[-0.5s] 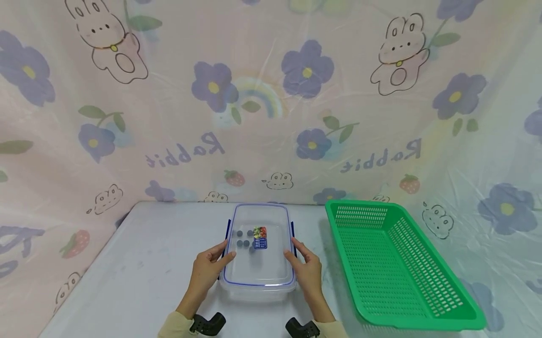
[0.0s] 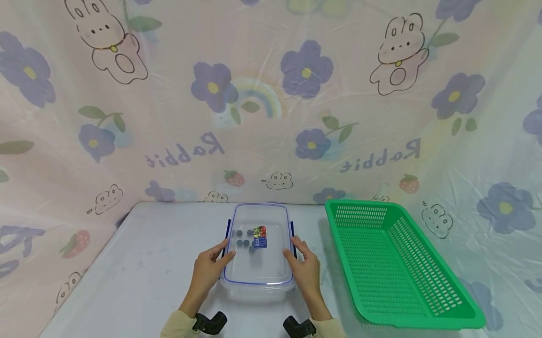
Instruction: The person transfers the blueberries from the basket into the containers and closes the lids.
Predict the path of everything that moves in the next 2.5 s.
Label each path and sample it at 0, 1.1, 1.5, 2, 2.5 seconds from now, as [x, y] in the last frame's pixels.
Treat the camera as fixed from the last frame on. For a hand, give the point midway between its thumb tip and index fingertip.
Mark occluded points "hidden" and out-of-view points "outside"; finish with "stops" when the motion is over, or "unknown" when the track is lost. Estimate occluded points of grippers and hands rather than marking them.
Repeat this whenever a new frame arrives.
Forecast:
left hand: [233, 247] [226, 255] [224, 252] [226, 250] [228, 250]

